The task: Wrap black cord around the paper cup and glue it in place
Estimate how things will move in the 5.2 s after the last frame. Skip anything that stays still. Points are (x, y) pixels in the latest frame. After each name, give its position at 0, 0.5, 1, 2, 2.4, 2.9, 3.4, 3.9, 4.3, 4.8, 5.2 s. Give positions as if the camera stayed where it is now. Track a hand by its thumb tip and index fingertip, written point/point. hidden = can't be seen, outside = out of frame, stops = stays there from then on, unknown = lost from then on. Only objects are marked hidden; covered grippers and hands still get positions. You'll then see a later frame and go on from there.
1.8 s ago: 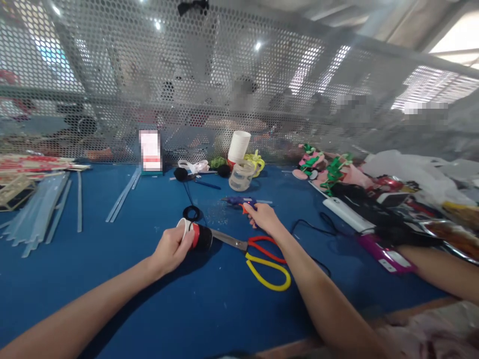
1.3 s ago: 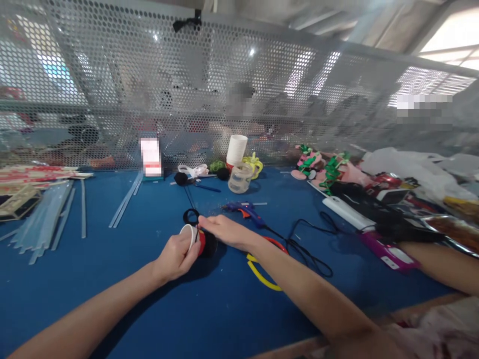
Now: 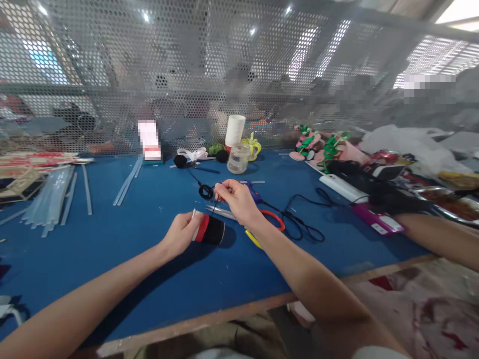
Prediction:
red and white paper cup wrapped in black cord: (207, 229) (209, 233) (209, 233) (207, 229) (198, 216) (194, 218) (201, 227) (203, 230) (206, 234) (206, 233) (202, 229)
black cord: (206, 191) (204, 193) (204, 192) (202, 194) (201, 193) (201, 193) (185, 203) (187, 203) (192, 203) (191, 202) (181, 204)
left hand: (204, 212)/(199, 229) (204, 221)/(194, 239) (203, 226)/(191, 245) (198, 215)/(195, 233) (188, 203)/(192, 217) (190, 202)/(194, 214) (204, 218)/(194, 233) (208, 226)/(194, 241) (208, 233)/(195, 246) (207, 231)/(200, 247) (202, 220)/(188, 237)
right hand: (215, 185)/(217, 194) (209, 194)/(213, 203) (204, 204)/(209, 212) (205, 203)/(208, 213) (197, 229)/(197, 206) (196, 221)/(194, 205) (214, 195)/(190, 203) (211, 201)/(191, 203) (201, 212)/(200, 218) (198, 212)/(199, 218) (217, 186)/(216, 190)

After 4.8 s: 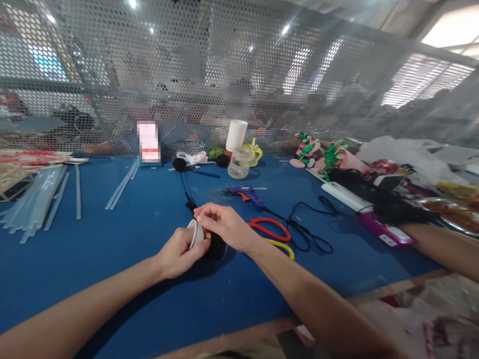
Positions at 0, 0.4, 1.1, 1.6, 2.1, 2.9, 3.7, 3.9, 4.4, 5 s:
red and white paper cup wrapped in black cord: (207, 241) (203, 236) (195, 226) (195, 225) (196, 224) (194, 224) stops
blue hot glue gun: (245, 193) (243, 190) (240, 183) (235, 210) (234, 215) (234, 222) (234, 224) (234, 225) (232, 226) (231, 230)
black cord: (192, 206) (181, 208) stops
left hand: (208, 240)/(200, 258) (203, 227)/(187, 246) (193, 216)/(178, 233) (190, 214)/(179, 233) (191, 215)/(180, 234) (191, 213)/(180, 231) stops
right hand: (199, 218)/(200, 225) (220, 190)/(218, 194) (237, 196)/(238, 191) (229, 221)/(233, 232) (228, 226)/(233, 236) (228, 231)/(233, 241) (227, 234)/(232, 241) (228, 234)/(230, 240) (227, 235)/(227, 237) (227, 237)/(231, 243)

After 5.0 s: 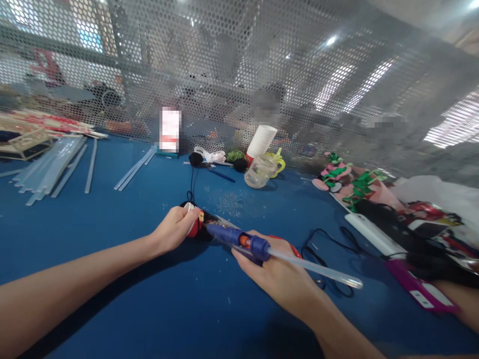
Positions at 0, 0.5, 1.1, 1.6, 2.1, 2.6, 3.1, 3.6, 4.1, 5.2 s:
red and white paper cup wrapped in black cord: (199, 222) (199, 222) (199, 223) (199, 223) (199, 223) (203, 226) stops
blue hot glue gun: (242, 241) (240, 244) (241, 243) (241, 243) (241, 244) (251, 232) (251, 226) (254, 224) (255, 223) (254, 228)
left hand: (201, 208)/(189, 226) (200, 208)/(188, 225) (200, 208)/(187, 226) (200, 209)/(188, 226) (200, 208)/(188, 226) (201, 216)/(185, 234) (207, 223)/(188, 242) (204, 229)/(191, 248) (204, 230)/(196, 248) (203, 223)/(188, 241)
right hand: (238, 248)/(241, 256) (239, 250)/(240, 258) (240, 250)/(240, 257) (240, 251)/(241, 259) (239, 250)/(242, 258) (244, 241)/(251, 258) (244, 238)/(251, 254) (246, 238)/(256, 254) (246, 238)/(259, 256) (247, 241)/(259, 260)

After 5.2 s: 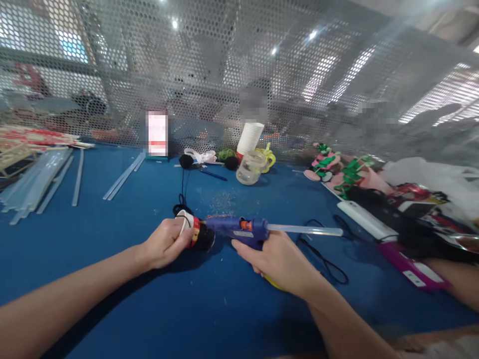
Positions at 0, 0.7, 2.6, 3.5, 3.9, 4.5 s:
red and white paper cup wrapped in black cord: (197, 232) (191, 229) (190, 248) (206, 253) stops
blue hot glue gun: (242, 228) (234, 243) (248, 209) stops
black cord: (182, 208) (182, 208) (180, 189) (210, 201) (204, 206) (197, 209)
left hand: (193, 228)/(179, 247) (191, 218)/(176, 237) (197, 246)/(187, 260) (202, 237)/(183, 260) (199, 241)/(178, 264) (195, 246)/(177, 271)
right hand: (237, 242)/(250, 260) (236, 251)/(237, 263) (179, 213)/(178, 219) (219, 197)/(223, 205) (214, 203)/(217, 210) (205, 215)/(209, 223)

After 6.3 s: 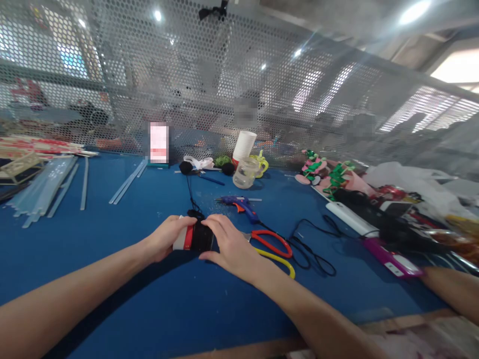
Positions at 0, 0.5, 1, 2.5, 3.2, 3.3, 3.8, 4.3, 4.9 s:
red and white paper cup wrapped in black cord: (193, 236) (196, 234) (198, 234) (204, 217) (201, 220) (200, 220) stops
blue hot glue gun: (241, 204) (240, 204) (250, 189) (247, 211) (237, 216) (237, 217) (236, 222) (236, 224) (233, 228)
left hand: (199, 219)/(194, 229) (196, 226)/(183, 237) (195, 226)/(182, 237) (201, 210)/(193, 221) (199, 213)/(190, 225) (199, 213)/(191, 225) (199, 211)/(192, 225) (199, 210)/(192, 221) (197, 209)/(193, 220)
right hand: (199, 259)/(198, 225) (240, 205)/(242, 201) (243, 202)/(243, 204) (236, 224)/(248, 242) (231, 230)/(241, 246) (231, 231)/(239, 246) (232, 234)/(232, 240) (231, 236)/(234, 243) (231, 239)/(232, 243)

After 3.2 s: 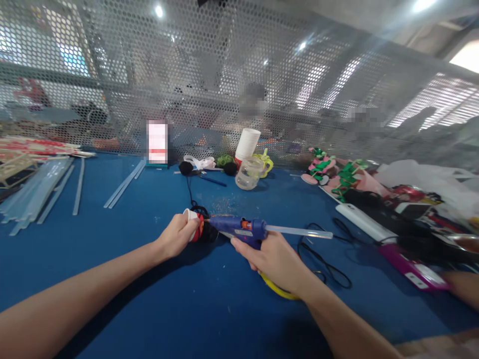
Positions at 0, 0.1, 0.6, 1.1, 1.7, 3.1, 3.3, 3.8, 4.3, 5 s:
blue hot glue gun: (241, 228) (241, 230) (241, 235) (240, 238) (237, 242) (243, 234) (242, 232) (237, 243) (234, 247) (238, 239)
right hand: (234, 240)/(245, 258) (234, 241)/(244, 259) (235, 244)/(234, 250) (234, 246)/(237, 254) (234, 250)/(235, 254) (240, 241)/(238, 249) (240, 239)/(238, 245) (235, 248)/(236, 254) (234, 252)/(235, 259) (235, 245)/(238, 252)

